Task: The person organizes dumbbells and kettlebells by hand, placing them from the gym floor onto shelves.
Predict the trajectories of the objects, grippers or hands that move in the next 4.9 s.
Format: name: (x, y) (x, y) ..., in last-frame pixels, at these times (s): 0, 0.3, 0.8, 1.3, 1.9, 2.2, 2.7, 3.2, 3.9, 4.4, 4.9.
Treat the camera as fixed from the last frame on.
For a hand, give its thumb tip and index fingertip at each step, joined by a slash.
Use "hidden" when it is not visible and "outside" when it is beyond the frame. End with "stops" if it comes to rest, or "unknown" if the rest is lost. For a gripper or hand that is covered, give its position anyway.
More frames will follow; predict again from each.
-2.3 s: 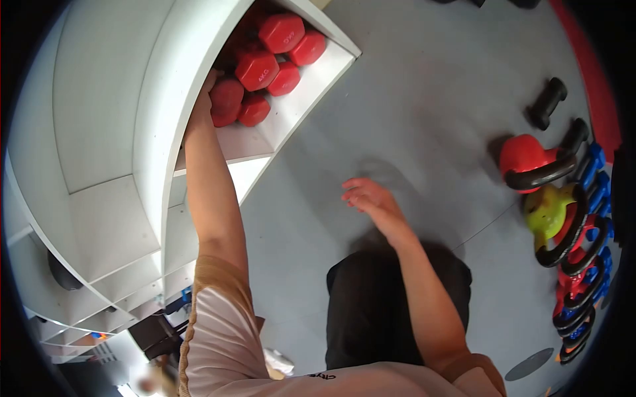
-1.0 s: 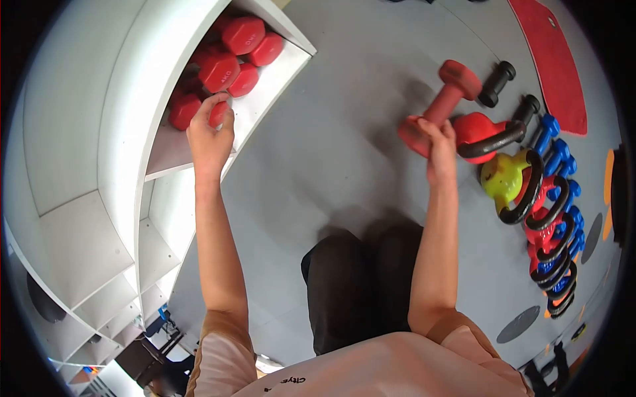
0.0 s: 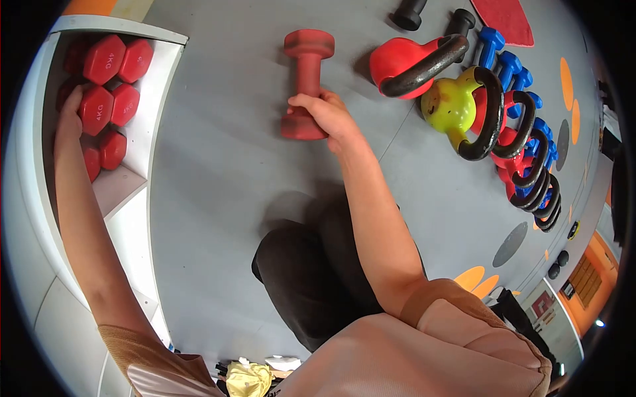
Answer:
worn matte red dumbbell: (308, 83) (313, 95) (331, 113) (324, 111) (315, 106) (292, 96) stops
glossy red dumbbell: (87, 105) (87, 105) (87, 105) (87, 106) (195, 192) (391, 236) (385, 179) (374, 146) (343, 139) (340, 133) (340, 133)
left hand: (79, 84)/(89, 83) (83, 80)/(86, 84) (82, 78)/(81, 81) (80, 84)/(86, 86) (217, 206)/(190, 172) (390, 274)/(382, 227) (299, 274)/(272, 263) (307, 266)/(267, 255) (311, 262)/(272, 249) (316, 264)/(275, 253) (316, 245)/(279, 233)
right hand: (294, 102)/(297, 100) (299, 112)/(301, 113) (313, 120)/(321, 128) (313, 93)/(330, 107) (306, 87)/(325, 102) (407, 182)/(370, 181) (385, 164)/(379, 168) (358, 141)/(371, 136) (324, 143)/(330, 133) (392, 156)/(398, 144) (417, 174)/(432, 147)

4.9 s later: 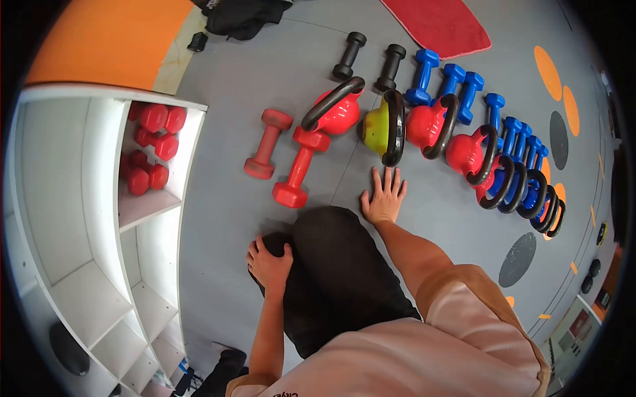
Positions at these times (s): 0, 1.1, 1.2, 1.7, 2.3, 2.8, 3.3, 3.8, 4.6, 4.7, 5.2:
glossy red dumbbell: (147, 115) (147, 115) (147, 115) (147, 115) (147, 115) (147, 115) (147, 115) (147, 115) (149, 132) (156, 153) (303, 254)
left hand: (284, 243)/(258, 232) (274, 89)/(273, 80) (227, 109)/(225, 102) (217, 166)/(201, 152) (218, 168)/(201, 153) (217, 174)/(201, 159) (209, 256)/(211, 256) (145, 176)/(156, 167) (146, 127)/(153, 123) (153, 155)/(161, 150) (263, 233)/(263, 229)
right hand: (368, 190)/(377, 167) (365, 190)/(373, 166) (365, 191)/(374, 166) (364, 188)/(376, 166) (359, 182)/(371, 161) (361, 190)/(370, 173) (315, 297)/(291, 281) (276, 248)/(245, 220) (270, 221)/(246, 205) (265, 221)/(241, 206) (315, 235)/(311, 237)

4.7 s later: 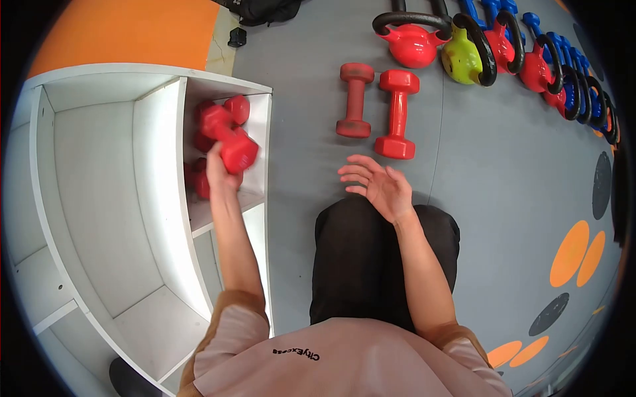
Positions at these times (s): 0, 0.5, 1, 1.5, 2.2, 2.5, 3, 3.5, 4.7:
glossy red dumbbell: (227, 137) (444, 183) (494, 159) (463, 137) stops
glossy red dumbbell: (224, 141) (224, 141) (224, 141) (224, 141) (224, 141) (226, 141) (263, 166) (498, 308) (506, 145)
left hand: (223, 140)/(231, 135) (401, 167)/(397, 168) (334, 142)/(369, 122) (346, 140)/(374, 121) (223, 134)/(221, 137) (212, 127)/(217, 129) (267, 155)/(269, 159) (448, 391)/(462, 379) (381, 225)/(364, 205)
right hand: (391, 164)/(352, 159) (451, 167)/(445, 172) (484, 147)/(487, 147) (450, 130)/(453, 131) (454, 128)/(461, 131) (456, 125)/(464, 130) (457, 125)/(467, 128) (501, 300)/(499, 301) (498, 134)/(502, 140)

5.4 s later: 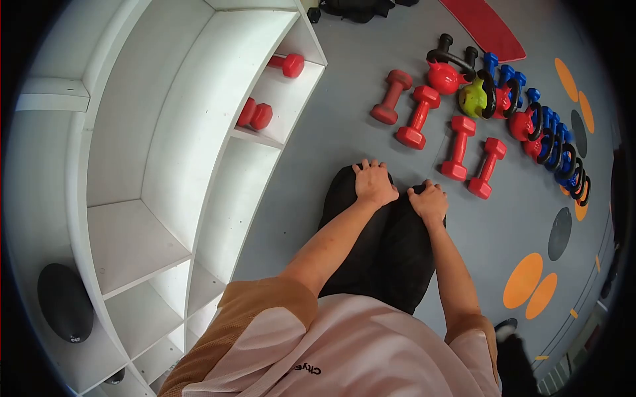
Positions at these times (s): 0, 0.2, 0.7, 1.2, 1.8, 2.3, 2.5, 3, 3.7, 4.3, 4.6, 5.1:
glossy red dumbbell: (284, 64) (284, 64) (284, 64) (270, 62) (299, 93) (483, 183) (517, 198) (505, 188) stops
left hand: (390, 186)/(381, 169) (391, 188)/(381, 170) (385, 168)/(378, 164) (267, 53)/(274, 54) (302, 81)/(301, 85) (484, 182)/(480, 181) (522, 198)/(517, 198) (512, 184)/(507, 184) (511, 187)/(506, 175) (347, 161)/(333, 136) (343, 159)/(329, 134) (343, 165)/(329, 147)
right hand: (413, 191)/(428, 185) (414, 186)/(427, 185) (415, 182)/(427, 184) (412, 179)/(420, 187) (415, 181)/(419, 188) (465, 237)/(481, 231) (465, 236)/(480, 229) (465, 236)/(479, 229) (464, 235)/(479, 229) (462, 234)/(478, 228) (470, 220)/(475, 223) (238, 93)/(237, 94)

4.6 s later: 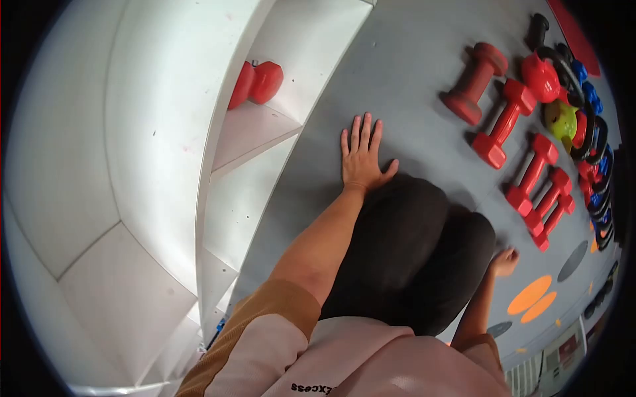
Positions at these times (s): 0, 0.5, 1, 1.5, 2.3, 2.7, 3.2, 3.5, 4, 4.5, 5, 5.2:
glossy red dumbbell: (238, 85) (243, 92) (239, 99) (519, 176) (556, 234) stops
glossy red dumbbell: (260, 80) (260, 80) (260, 80) (260, 80) (260, 80) (260, 80) (260, 80) (257, 90) (257, 74) (260, 61) (332, 56) (378, 29)
left hand: (394, 160)/(378, 120) (392, 166)/(372, 131) (388, 167)/(365, 139) (401, 163)/(384, 120) (403, 158)/(393, 123) (394, 159)/(383, 122) (392, 159)/(378, 121) (392, 163)/(382, 132) (392, 159)/(378, 118) (394, 154)/(379, 121) (378, 157)/(371, 132) (386, 155)/(374, 132)
right hand: (510, 246)/(513, 247) (216, 64)/(217, 62) (201, 79)/(205, 73) (511, 179)/(509, 175) (560, 228)/(555, 235) (566, 232)/(558, 232) (414, 87)/(409, 87) (231, 70)/(236, 64) (226, 80)/(231, 71) (254, 70)/(257, 54) (315, 46)/(319, 45) (364, 29)/(374, 15)

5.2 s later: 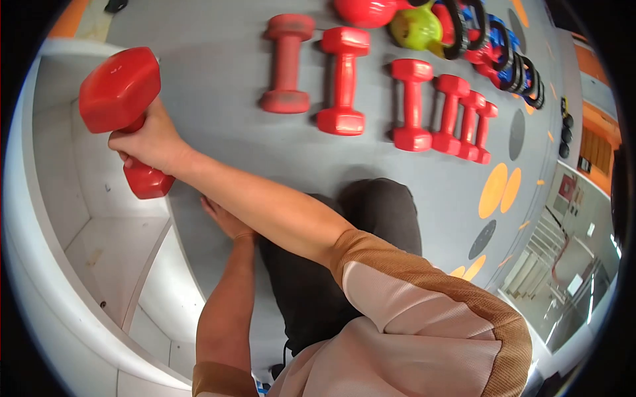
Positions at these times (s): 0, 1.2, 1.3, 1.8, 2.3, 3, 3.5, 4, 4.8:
glossy red dumbbell: (134, 124) (492, 134) stops
left hand: (250, 193)/(228, 178) (264, 187)/(233, 169) (266, 186)/(236, 169) (269, 151)/(223, 170) (277, 157)/(227, 169) (376, 242)/(352, 211) (374, 228)/(347, 210) (380, 231)/(348, 213) (384, 224)/(353, 208)
right hand: (122, 141)/(125, 112) (491, 129)/(490, 133) (492, 130)/(492, 133) (491, 127)/(493, 131) (480, 136)/(495, 134) (392, 239)/(412, 207) (388, 232)/(409, 203) (389, 235)/(411, 205) (399, 231)/(429, 198)

